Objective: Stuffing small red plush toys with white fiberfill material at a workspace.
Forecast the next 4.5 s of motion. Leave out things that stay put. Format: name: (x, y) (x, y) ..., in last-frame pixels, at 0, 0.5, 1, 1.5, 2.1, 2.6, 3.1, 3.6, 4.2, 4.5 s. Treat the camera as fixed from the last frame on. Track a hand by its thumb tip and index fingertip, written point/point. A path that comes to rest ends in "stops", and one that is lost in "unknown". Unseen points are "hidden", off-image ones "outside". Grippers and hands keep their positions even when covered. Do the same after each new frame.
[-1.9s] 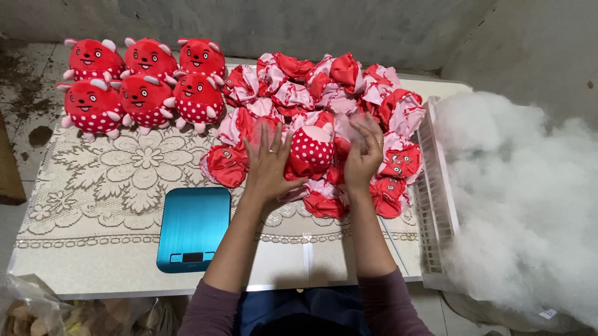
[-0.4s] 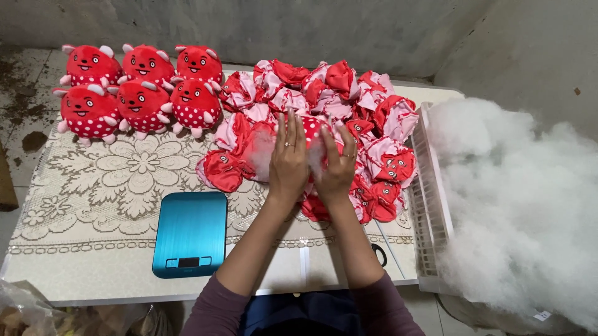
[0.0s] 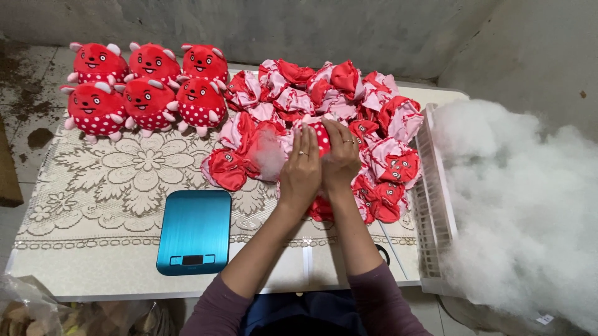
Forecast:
red polka-dot plush toy: (316, 143) (307, 136) (311, 140) (298, 137) (304, 138) (296, 131) (299, 139) (300, 133) (304, 137) (311, 138)
left hand: (313, 153)/(314, 130) (296, 145)/(285, 116) (309, 152)/(304, 128) (286, 143)/(272, 114) (302, 151)/(299, 127) (281, 148)/(283, 109) (295, 154)/(294, 118) (300, 146)/(297, 111) (294, 148)/(298, 117) (303, 152)/(308, 124)
right hand: (319, 133)/(325, 121) (303, 155)/(300, 154) (310, 131)/(317, 121) (294, 146)/(295, 145) (300, 128)/(303, 115) (295, 139)/(293, 120) (299, 134)/(298, 130) (297, 136)/(301, 116) (304, 134)/(304, 126) (311, 126)/(314, 130)

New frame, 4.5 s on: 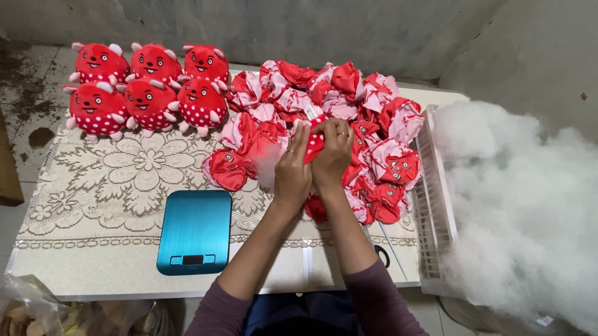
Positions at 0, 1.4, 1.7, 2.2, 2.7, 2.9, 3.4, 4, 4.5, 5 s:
red polka-dot plush toy: (313, 140) (323, 149) (317, 154) (315, 155) (315, 155) (315, 155) (315, 155) (314, 159) (319, 155) (312, 141)
white fiberfill clump: (266, 163) hidden (270, 161) (286, 150) (281, 149) (278, 149) (270, 151) (254, 201) stops
white fiberfill tuft: hidden hidden hidden hidden hidden hidden (340, 136) (332, 145) (339, 140) (307, 156)
left hand: (305, 154)/(310, 127) (308, 171)/(296, 132) (276, 168)/(282, 150) (294, 152)/(287, 126) (289, 152)/(288, 141) (282, 149)/(283, 139) (274, 152)/(276, 143) (300, 183)/(319, 145) (304, 160)/(313, 133) (291, 146)/(294, 122)
right hand: (313, 128)/(316, 132) (331, 146)/(322, 142) (293, 166)/(292, 162) (290, 162)/(290, 143) (290, 154)/(288, 148) (298, 152)/(294, 150) (338, 135)/(338, 133) (320, 157)/(324, 137) (335, 148)/(337, 137) (313, 164)/(305, 151)

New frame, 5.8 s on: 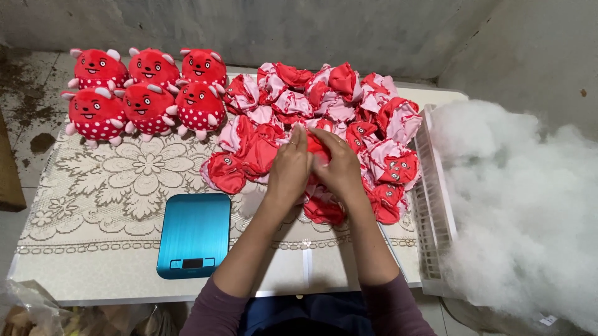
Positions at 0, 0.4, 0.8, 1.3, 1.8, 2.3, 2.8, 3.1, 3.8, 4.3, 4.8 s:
red polka-dot plush toy: (313, 149) (319, 146) (310, 147) (314, 145) (311, 140) (307, 147) (308, 138) (305, 137) (307, 155) (310, 162) (310, 162)
white fiberfill clump: (252, 203) (252, 203) (252, 203) (252, 203) (252, 203) (252, 203) (252, 203) (252, 203) (257, 200) (261, 199) (266, 192)
left hand: (309, 155)/(304, 131) (315, 155)/(312, 131) (302, 151)/(296, 126) (319, 161)/(316, 141) (309, 151)/(305, 128) (307, 157)/(309, 140) (300, 147)/(304, 124) (298, 147)/(296, 116) (305, 176)/(302, 137) (265, 146)/(268, 123) (281, 149)/(277, 129)
right hand: (319, 158)/(310, 132) (325, 149)/(322, 128) (307, 153)/(308, 151) (315, 139)/(319, 130) (315, 139)/(318, 138) (311, 139)/(305, 132) (316, 142)/(318, 113) (310, 140)/(310, 117) (300, 157)/(305, 161) (265, 188)/(266, 179) (274, 191)/(270, 183)

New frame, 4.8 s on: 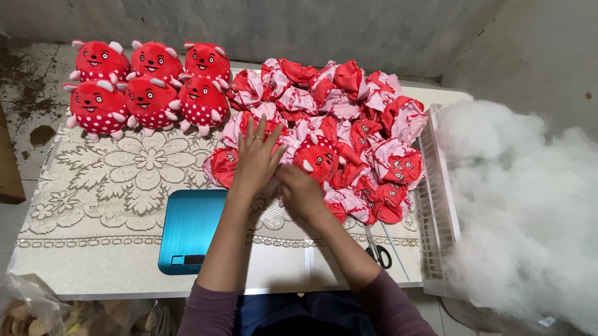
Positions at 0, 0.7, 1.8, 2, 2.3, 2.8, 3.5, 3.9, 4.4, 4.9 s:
red polka-dot plush toy: (316, 159) (316, 159) (316, 159) (316, 159) (316, 161) (319, 155) (320, 142) (314, 141) (318, 154) (319, 143)
white fiberfill clump: (270, 189) (304, 152) (340, 136) (346, 132) (348, 133) (335, 145) (348, 133) (321, 148) hidden hidden
left hand: (286, 146)/(282, 126) (299, 151)/(302, 142) (285, 173)/(284, 144) (287, 182)/(289, 135) (309, 177)/(316, 138) (318, 144)/(328, 133) (317, 167)/(319, 119) (313, 161)/(311, 120) (319, 170)/(327, 138) (325, 159)/(291, 110)
right hand: (277, 188)/(274, 181) (300, 153)/(303, 144) (343, 139)/(339, 136) (347, 139)/(342, 134) (348, 138)/(347, 128) (319, 155)/(329, 134) (347, 135)/(349, 125) (320, 157)/(313, 154) (330, 146)/(323, 132) (340, 154)/(341, 131)

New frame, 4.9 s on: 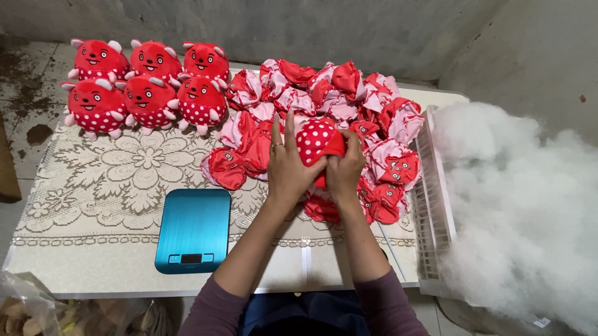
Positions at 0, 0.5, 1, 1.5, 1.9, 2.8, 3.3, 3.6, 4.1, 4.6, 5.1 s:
red polka-dot plush toy: (317, 143) (307, 143) (309, 140) (308, 137) (305, 138) (304, 133) (303, 137) (301, 135) (304, 139) (304, 141) (301, 135)
left hand: (322, 159)/(289, 110) (289, 147)/(290, 117) (310, 164)/(312, 126) (297, 148)/(304, 120) (298, 156)/(308, 118) (300, 156)/(297, 118) (288, 157)/(299, 118) (277, 156)/(282, 117) (297, 158)/(293, 114) (290, 153)/(294, 122) (299, 154)/(294, 117)
right hand: (338, 154)/(339, 132) (306, 154)/(307, 140) (316, 141)/(312, 133) (315, 151)/(330, 119) (304, 148)/(303, 142) (315, 138)/(313, 123) (305, 156)/(301, 143) (290, 152)/(320, 130) (303, 145)/(303, 137) (297, 145)/(324, 130) (309, 148)/(306, 126)

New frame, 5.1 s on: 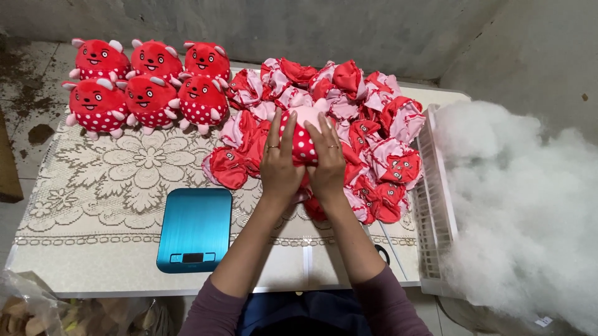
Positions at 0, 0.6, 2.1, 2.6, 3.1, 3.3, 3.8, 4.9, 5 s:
red polka-dot plush toy: (302, 134) (305, 133) (299, 141) (306, 139) (314, 135) (313, 136) (315, 132) (305, 137) (306, 135)
left hand: (300, 153)/(295, 116) (283, 150)/(288, 115) (294, 148)/(294, 115) (288, 142)/(295, 119) (325, 160)/(306, 126) (319, 158)/(303, 127) (305, 148)/(307, 125) (300, 145)/(290, 127) (299, 145)/(295, 127)
right hand: (311, 147)/(307, 126) (301, 150)/(335, 121) (314, 150)/(308, 134) (294, 150)/(327, 132) (309, 138)/(315, 139) (305, 140)/(313, 138) (308, 132)/(319, 116) (297, 146)/(341, 128) (303, 145)/(326, 125)

